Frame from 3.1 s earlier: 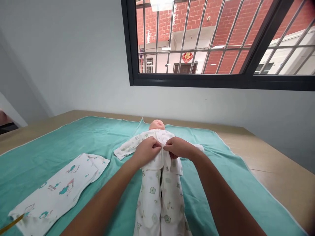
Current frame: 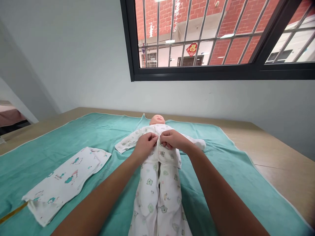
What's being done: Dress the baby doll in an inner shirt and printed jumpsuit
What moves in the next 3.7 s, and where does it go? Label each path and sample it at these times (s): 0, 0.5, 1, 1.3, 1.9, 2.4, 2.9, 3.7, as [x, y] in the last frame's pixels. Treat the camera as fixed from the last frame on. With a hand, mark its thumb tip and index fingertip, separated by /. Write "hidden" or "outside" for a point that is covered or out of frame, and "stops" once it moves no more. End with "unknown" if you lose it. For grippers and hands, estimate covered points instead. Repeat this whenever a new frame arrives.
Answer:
white printed baby shirt: [159, 144] [159, 144] [159, 145] [159, 142] [161, 140] [163, 139] [161, 141] [161, 141]
left hand: [158, 137]/[159, 141] [158, 138]/[158, 141] [158, 140]/[158, 140] [154, 135]/[157, 133] [160, 132]/[161, 130] [160, 132]/[162, 134] [160, 131]/[161, 134] [160, 129]/[160, 130]
right hand: [163, 141]/[165, 144] [162, 140]/[165, 143] [163, 140]/[165, 143] [160, 130]/[161, 134] [165, 131]/[163, 133] [164, 127]/[166, 132] stops

